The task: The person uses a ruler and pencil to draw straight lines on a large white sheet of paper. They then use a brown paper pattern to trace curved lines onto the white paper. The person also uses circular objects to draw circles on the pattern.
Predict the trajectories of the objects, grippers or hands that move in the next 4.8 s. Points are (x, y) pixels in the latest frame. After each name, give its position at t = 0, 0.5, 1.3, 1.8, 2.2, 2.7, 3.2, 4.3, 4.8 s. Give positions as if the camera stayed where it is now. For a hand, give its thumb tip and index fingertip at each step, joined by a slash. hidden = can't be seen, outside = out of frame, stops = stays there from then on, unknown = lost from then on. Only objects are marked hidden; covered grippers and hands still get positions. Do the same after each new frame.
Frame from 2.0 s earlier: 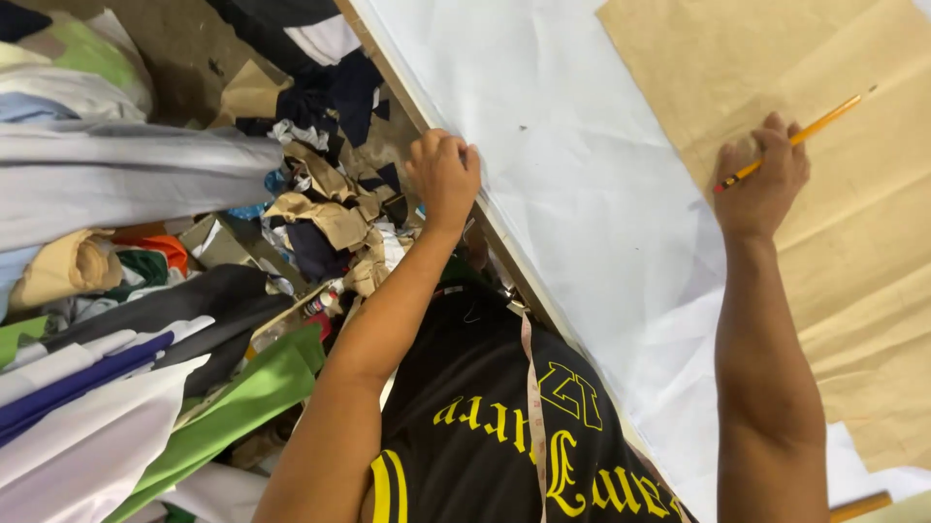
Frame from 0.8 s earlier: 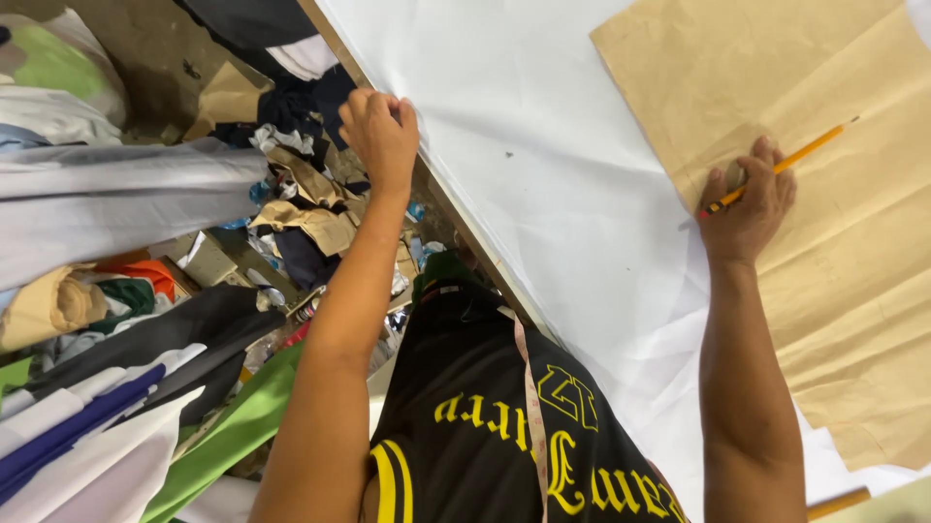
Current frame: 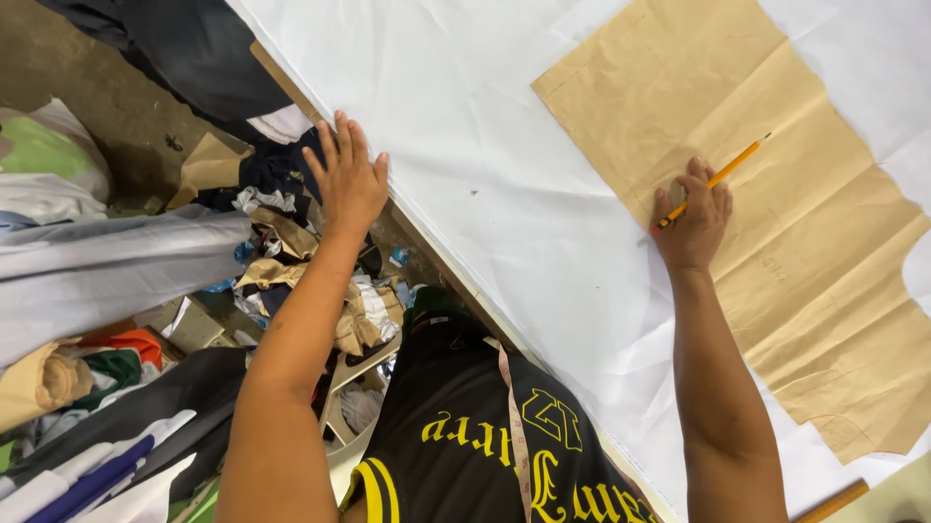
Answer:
yellow pencil: (714, 179) (730, 191) (704, 438) outside outside outside outside outside outside
wooden ruler: (832, 503) (832, 503) (832, 503) (832, 503) outside outside (762, 438) (766, 398) (766, 398)
left hand: (385, 155)/(354, 125) (392, 144)/(369, 107) (540, 353)/(554, 319) (594, 465)/(605, 432) (649, 486)/(666, 462) (707, 489)/(716, 473) (743, 456)/(746, 448) (821, 504)/(872, 514) (867, 517)/(884, 518)
right hand: (657, 185)/(678, 180) (673, 196)/(695, 183) (623, 396)/(641, 389) outside outside outside outside outside outside

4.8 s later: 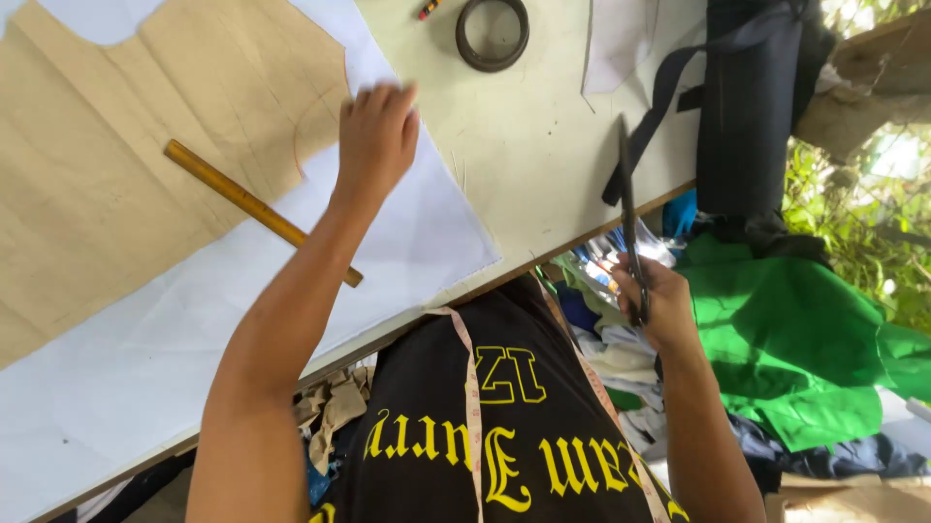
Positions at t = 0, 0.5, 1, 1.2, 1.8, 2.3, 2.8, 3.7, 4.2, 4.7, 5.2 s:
wooden ruler: (263, 212) (263, 212) (263, 212) (263, 212) (263, 212) (263, 212) (263, 212) (263, 212) (259, 220) (271, 203) (359, 317)
black tailor's scissors: (631, 232) (552, 352) (530, 315) (531, 314) (510, 286) (494, 265) (476, 242) (462, 202) (534, 174) (535, 145) (535, 145)
left hand: (410, 112)/(413, 91) (435, 253)/(435, 242) (436, 252)/(436, 242) (435, 252)/(437, 242) (432, 252)/(433, 242) (426, 252)/(430, 242) (422, 254)/(427, 245) (420, 256)/(424, 249) (310, 254)/(297, 248) (311, 244)/(274, 239) (357, 364)/(358, 353)
right hand: (617, 274)/(617, 262) (560, 393)/(553, 370) (523, 359)/(525, 343) (524, 357)/(527, 345) (497, 332)/(511, 313) (476, 310)/(494, 297) (454, 285)/(472, 280) (449, 245)/(467, 249) (548, 231)/(562, 175) (514, 202)/(503, 183) (566, 334)/(573, 323)

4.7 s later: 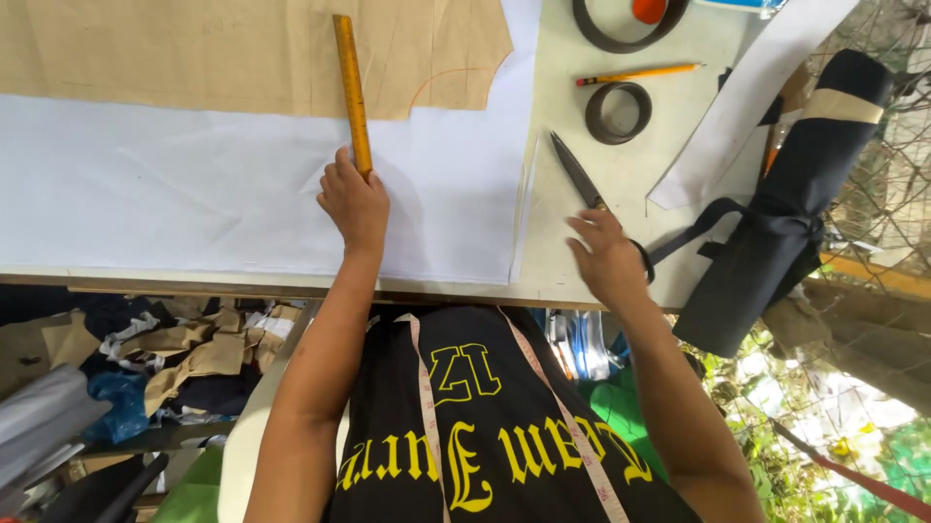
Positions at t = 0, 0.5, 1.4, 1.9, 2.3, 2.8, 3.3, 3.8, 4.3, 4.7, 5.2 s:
yellow pencil: (640, 73) (640, 73) (611, 80) (627, 82) (675, 65) (569, 178) (487, 246) (509, 237) (507, 235) (507, 236) (513, 230)
wooden ruler: (356, 123) (364, 261) (439, 297) (450, 299) (448, 306) (446, 305) (450, 305) (457, 310) stops
left hand: (371, 176)/(346, 150) (346, 299)/(348, 291) (436, 323)/(434, 322) (446, 323)/(443, 315) (450, 322)/(449, 311) (453, 317)/(450, 313) (457, 315)/(455, 311) (461, 317)/(460, 321) (466, 310)/(465, 315) stops
right hand: (567, 241)/(567, 222) (549, 368)/(553, 364) (651, 80)/(650, 73) (671, 91)/(656, 76) (704, 68)/(705, 72) (581, 147)/(545, 159) (485, 239)/(469, 226) (496, 237)/(491, 226) (497, 235)/(491, 225) stops

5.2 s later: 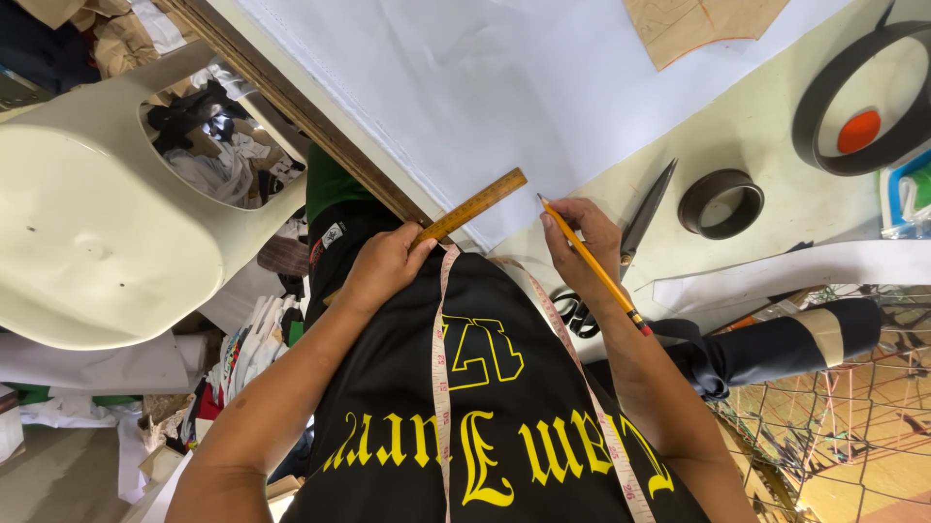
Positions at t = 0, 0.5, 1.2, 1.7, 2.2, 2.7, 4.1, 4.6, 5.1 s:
yellow pencil: (594, 263) (583, 252) (633, 238) (569, 241) (506, 139) (471, 83) outside outside outside
wooden ruler: (429, 235) (428, 235) (394, 192) (309, 100) (305, 98) (297, 102) outside outside outside
left hand: (430, 245)/(419, 248) (429, 245)/(419, 248) (389, 214)/(382, 206) (309, 111)/(300, 117) (305, 113)/(296, 120) (300, 109)/(282, 132) outside outside outside
right hand: (547, 214)/(551, 204) (537, 204)/(541, 194) (582, 173)/(582, 170) (524, 185)/(522, 165) (440, 85)/(439, 67) (403, 33)/(401, 28) outside outside outside

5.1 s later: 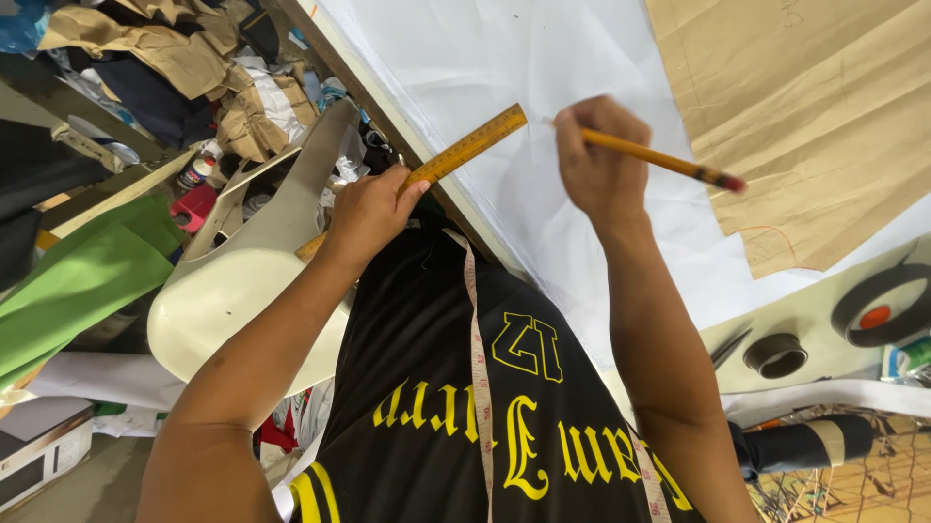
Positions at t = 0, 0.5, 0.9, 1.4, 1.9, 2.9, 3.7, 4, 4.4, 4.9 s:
yellow pencil: (643, 153) (600, 80) (547, 27) (548, 19) (542, 135) (509, 425) outside (571, 491) (619, 457) (561, 510)
wooden ruler: (415, 180) (336, 68) (330, 60) (331, 66) (331, 73) (553, 50) outside outside outside outside
left hand: (424, 185)/(407, 192) (338, 72)/(314, 91) (337, 66)/(311, 81) (332, 71)/(306, 91) (331, 88)/(311, 105) (582, 9)/(572, 54) outside outside outside outside
right hand: (566, 113)/(569, 123) (525, 21)/(522, 20) outside outside (507, 30)/outside (478, 405)/(470, 396) outside (537, 488)/(551, 460) (566, 449)/(651, 430) outside/(506, 487)

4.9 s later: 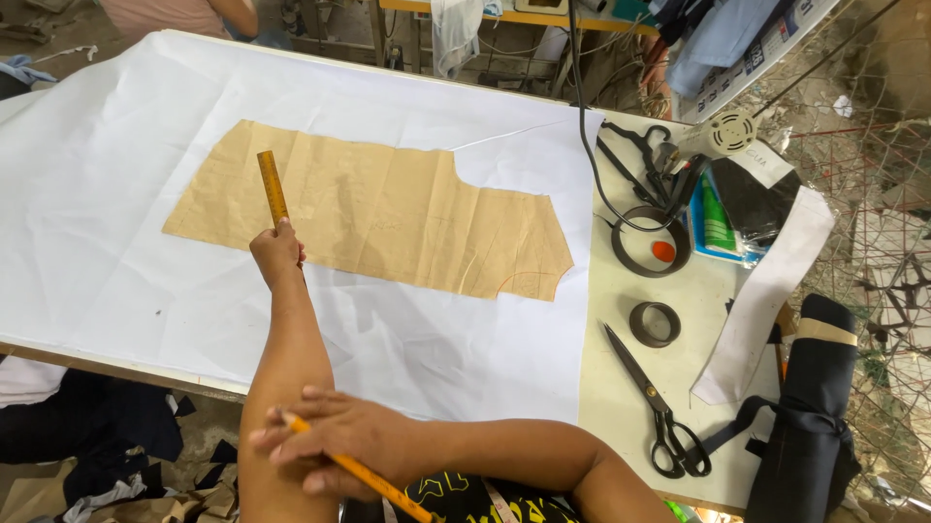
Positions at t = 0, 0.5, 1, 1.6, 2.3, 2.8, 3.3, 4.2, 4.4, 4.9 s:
yellow pencil: (356, 466) (337, 497) (357, 420) (385, 399) (386, 410) (385, 470) (373, 492) (388, 390) (388, 414) (386, 406)
wooden ruler: (285, 237) (305, 233) (329, 241) (325, 243) (321, 250) (330, 254) (337, 256) (331, 262) stops
left hand: (282, 220)/(296, 237) (303, 219)/(316, 237) (326, 225)/(336, 245) (324, 231)/(335, 241) (320, 235)/(330, 254) (329, 241)/(339, 259) (336, 245)/(345, 261) (331, 251)/(340, 263) (329, 252)/(338, 264) (325, 253)/(335, 272)
right hand: (308, 484)/(278, 461) outside/(253, 508) (303, 436)/(272, 381) (339, 427)/(320, 352) (342, 433)/(326, 373) (342, 507)/(299, 462) outside/(280, 494) (350, 417)/(337, 351) (344, 457)/(325, 376) (344, 440)/(325, 371)

